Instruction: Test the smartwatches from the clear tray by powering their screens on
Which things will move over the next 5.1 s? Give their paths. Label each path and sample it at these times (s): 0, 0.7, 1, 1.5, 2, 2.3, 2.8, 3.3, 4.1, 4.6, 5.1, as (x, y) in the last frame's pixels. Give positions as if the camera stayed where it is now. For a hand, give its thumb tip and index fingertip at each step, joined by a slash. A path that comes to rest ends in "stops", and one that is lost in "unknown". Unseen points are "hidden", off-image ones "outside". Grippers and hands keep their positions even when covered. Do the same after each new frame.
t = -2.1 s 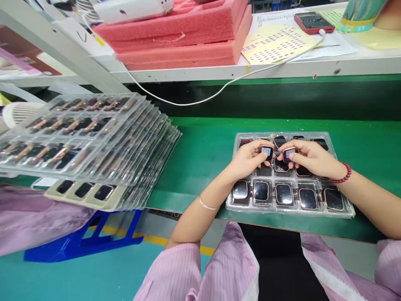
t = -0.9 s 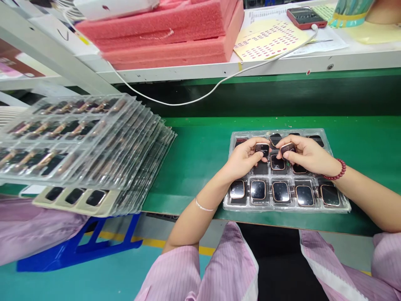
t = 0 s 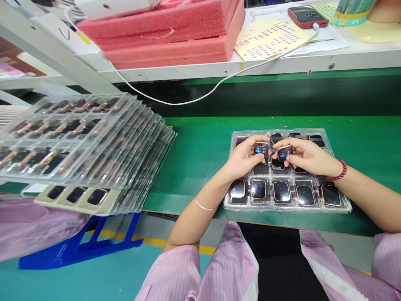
left hand: (269, 156)/(269, 141) (266, 157)/(269, 140) (268, 153)/(270, 145) (267, 153)/(271, 148) (266, 153)/(271, 148) (267, 153)/(271, 148) (269, 158)/(270, 146) (268, 156)/(268, 142) (268, 154)/(267, 143) (258, 161)/(268, 138) (265, 158)/(268, 139)
right hand: (282, 160)/(272, 149) (283, 156)/(277, 142) (282, 156)/(275, 148) (281, 155)/(275, 152) (281, 154)/(276, 152) (282, 154)/(276, 152) (284, 157)/(274, 143) (284, 158)/(273, 147) (284, 160)/(273, 148) (285, 157)/(275, 141) (284, 158)/(273, 145)

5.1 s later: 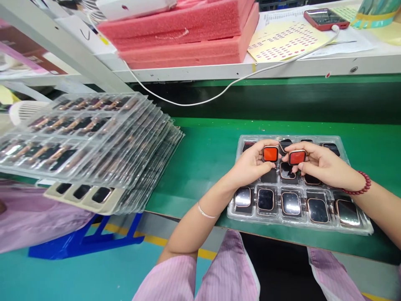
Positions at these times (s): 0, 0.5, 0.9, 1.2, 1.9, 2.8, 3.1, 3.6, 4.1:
rose-gold square smartwatch: (297, 156) (297, 160) (299, 163) (303, 165) (302, 162) (298, 164) (297, 165) (297, 162) (296, 158)
left hand: (275, 165)/(279, 145) (276, 166)/(280, 148) (281, 159)/(279, 157) (277, 151)/(279, 156) (277, 160)/(281, 147) (283, 157)/(278, 155) (284, 160)/(278, 159) (282, 165)/(279, 157) (275, 167)/(279, 148)
right hand: (295, 167)/(284, 152) (293, 167)/(284, 156) (293, 167)/(285, 161) (293, 165)/(291, 166) (293, 170)/(288, 159) (293, 171)/(287, 164) (293, 163)/(285, 162) (295, 168)/(284, 158) (299, 169)/(284, 153)

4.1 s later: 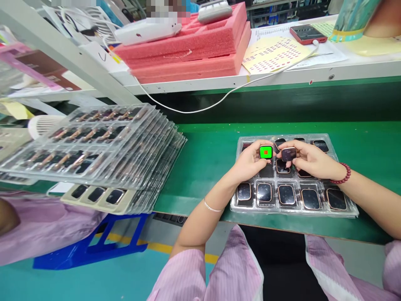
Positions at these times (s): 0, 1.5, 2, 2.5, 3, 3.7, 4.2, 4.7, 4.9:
rose-gold square smartwatch: (266, 152) (264, 147) (257, 139) (267, 148) (268, 152) (269, 153) (269, 155) stops
rose-gold square smartwatch: (288, 154) (292, 147) (300, 135) (291, 147) (291, 153) stops
left hand: (270, 163)/(273, 146) (271, 161)/(268, 137) (251, 129)/(267, 145) (272, 162)/(271, 142) (273, 158)/(275, 145) (274, 161)/(277, 147) (274, 159)/(277, 148) (276, 157)/(277, 153) (276, 160)/(276, 152)
right hand: (292, 163)/(278, 150) (289, 160)/(282, 137) (303, 126)/(286, 142) (292, 158)/(282, 141) (287, 162)/(280, 150) (287, 162)/(280, 152) (287, 161)/(281, 155) (288, 159)/(281, 157) (288, 163)/(280, 155)

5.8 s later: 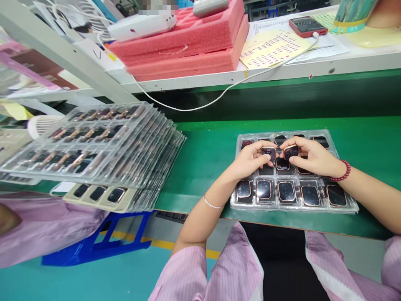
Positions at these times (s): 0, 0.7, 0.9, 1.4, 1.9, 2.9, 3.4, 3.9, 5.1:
rose-gold square smartwatch: (269, 154) (269, 152) (269, 152) (269, 154) (268, 152) (333, 286) (260, 162) (321, 264) (267, 152)
left hand: (274, 157)/(275, 148) (272, 159)/(277, 146) (272, 159)/(276, 146) (272, 157)/(276, 147) (272, 157)/(277, 145) outside/(364, 287) (261, 171)/(263, 152) (304, 269)/(326, 254) (264, 155)/(271, 137)
right hand: (287, 160)/(280, 150) (286, 159)/(281, 150) (287, 156)/(281, 151) (287, 159)/(281, 152) (288, 160)/(281, 153) (288, 160)/(282, 150) (289, 159)/(281, 149) (288, 160)/(281, 149) (287, 152)/(281, 142)

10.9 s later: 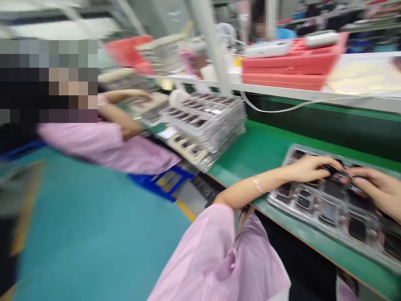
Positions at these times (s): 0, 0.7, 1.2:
left hand: (334, 176)/(346, 174) (340, 178)/(335, 160) (341, 173)/(337, 170)
right hand: (344, 175)/(336, 171) (345, 179)/(345, 168) (360, 178)/(350, 171)

